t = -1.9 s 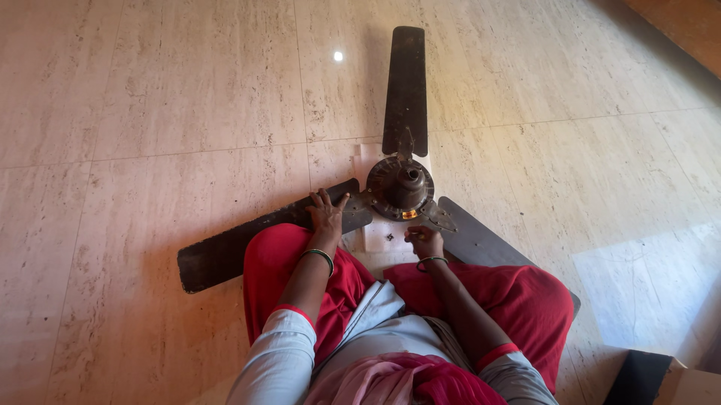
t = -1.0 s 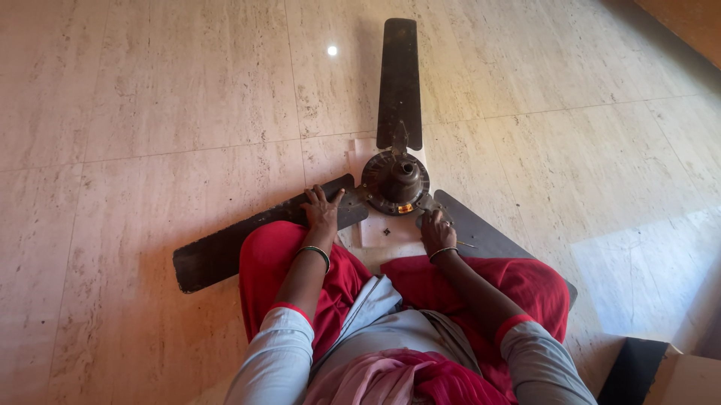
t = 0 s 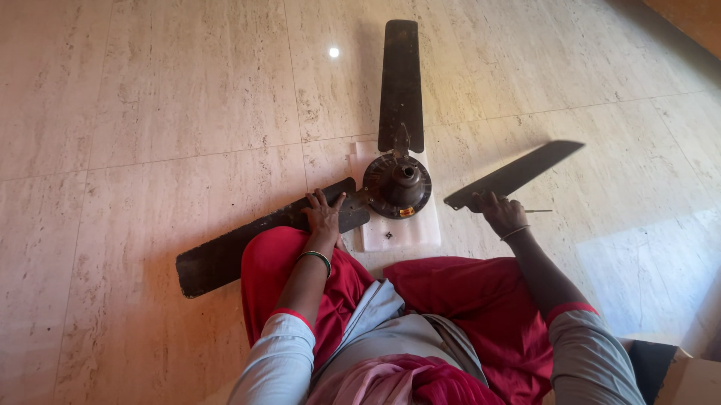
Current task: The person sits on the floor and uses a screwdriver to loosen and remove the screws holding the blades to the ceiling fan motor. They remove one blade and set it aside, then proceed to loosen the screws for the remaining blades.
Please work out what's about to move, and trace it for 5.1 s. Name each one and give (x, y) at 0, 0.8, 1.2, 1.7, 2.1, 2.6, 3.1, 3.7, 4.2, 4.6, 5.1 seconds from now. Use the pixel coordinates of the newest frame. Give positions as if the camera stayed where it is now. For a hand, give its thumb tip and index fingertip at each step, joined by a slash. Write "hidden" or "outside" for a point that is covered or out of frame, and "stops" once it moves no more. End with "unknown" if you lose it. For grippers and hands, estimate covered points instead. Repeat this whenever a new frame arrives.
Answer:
yellow-handled screwdriver: (527, 210) (497, 228) (490, 225) (487, 229) (487, 230) (475, 228) hidden hidden (458, 219) stops
white foam pad: (399, 211) (399, 211) (399, 211) (399, 211) (399, 211) (390, 206) (390, 207) (380, 197) (379, 198) (381, 198) (385, 198)
left hand: (335, 229)/(343, 189) (325, 208)/(325, 174) (367, 202)/(389, 177) (393, 207)/(410, 176) (386, 206)/(405, 174) (364, 203)/(392, 176) (375, 229)/(387, 189) (376, 234)/(385, 221) (383, 249)/(384, 240) (373, 245)/(375, 246) (375, 239)/(376, 243)
right hand: (485, 205)/(474, 192) (456, 224)/(449, 213) (451, 222)/(446, 217) (451, 225)/(445, 216) (449, 222)/(445, 215) (435, 224)/(431, 211) (412, 239)/(414, 223) (379, 246)/(378, 240) (455, 219)/(457, 212) (445, 205)/(446, 204) (453, 170)/(451, 178)

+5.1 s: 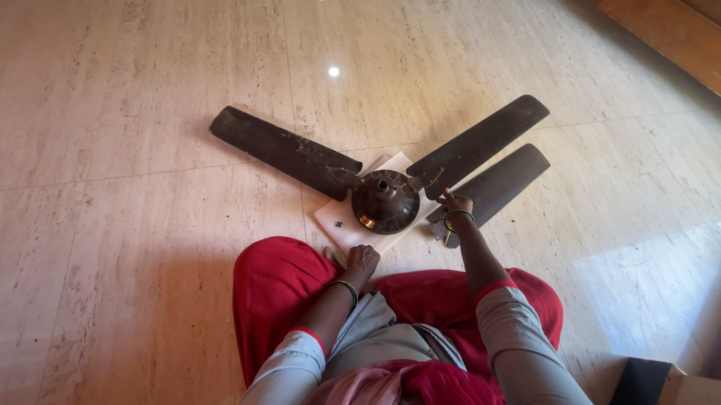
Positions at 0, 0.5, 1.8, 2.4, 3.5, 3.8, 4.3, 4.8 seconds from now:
yellow-handled screwdriver: (447, 228) (447, 247) (448, 225) (435, 201) (426, 212) (426, 207) (422, 206) (420, 207)
left hand: (367, 251)/(368, 256) (363, 256)/(361, 254) (396, 258)/(372, 220) (391, 254)/(372, 219) stops
right hand: (443, 184)/(441, 191) (443, 206)/(443, 212) (443, 217)/(447, 211) (433, 200)/(440, 189) (436, 212)/(432, 201) (431, 207)/(430, 198) (427, 202)/(427, 193) (419, 199)/(424, 194)

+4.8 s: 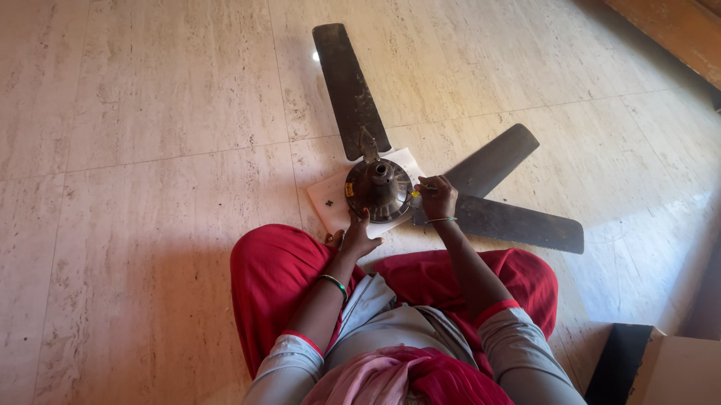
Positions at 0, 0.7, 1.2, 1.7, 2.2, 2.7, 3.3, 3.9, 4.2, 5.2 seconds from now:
yellow-handled screwdriver: (417, 192) (412, 197) (415, 196) (415, 197) (418, 194) (423, 196) (423, 193) (431, 186) (431, 185) (431, 198)
left hand: (385, 240)/(365, 205) (385, 243)/(365, 207) (383, 240)/(365, 206) (378, 247)/(365, 210) (380, 261)/(371, 219) (366, 262)/(359, 220) (346, 237)/(362, 210) stops
right hand: (416, 185)/(421, 179) (413, 193)/(411, 187) (420, 189)/(422, 179) (417, 195)/(420, 186) (423, 190)/(425, 183) (432, 192)/(432, 185) (433, 183)/(433, 178) (439, 179)/(446, 175) (438, 178)/(445, 175) (440, 195)/(442, 187)

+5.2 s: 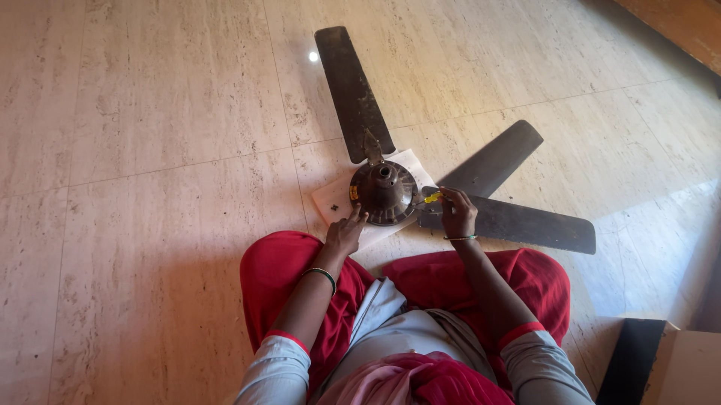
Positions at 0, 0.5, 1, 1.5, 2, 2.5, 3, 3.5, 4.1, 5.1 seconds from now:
right hand: (441, 195)/(442, 187) (438, 195)/(437, 189) (437, 195)/(439, 188) (436, 195)/(439, 188) (436, 196)/(439, 189) (433, 201)/(435, 195) (433, 206)/(436, 198) (431, 203)/(435, 195) (426, 194)/(426, 188) (429, 192)/(431, 183)

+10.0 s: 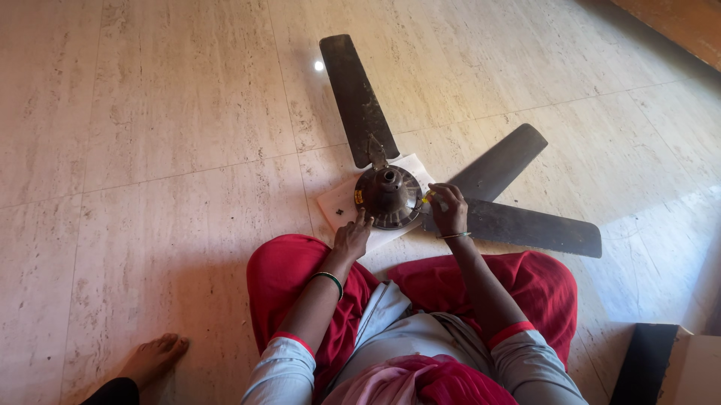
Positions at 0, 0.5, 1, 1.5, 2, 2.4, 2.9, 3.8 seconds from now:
right hand: (431, 196)/(431, 186) (433, 193)/(433, 186) (434, 194)/(435, 188) (437, 195)/(437, 186) (440, 194)/(439, 186) (439, 196)/(438, 188) (440, 197)/(439, 189) (412, 210)/(417, 209)

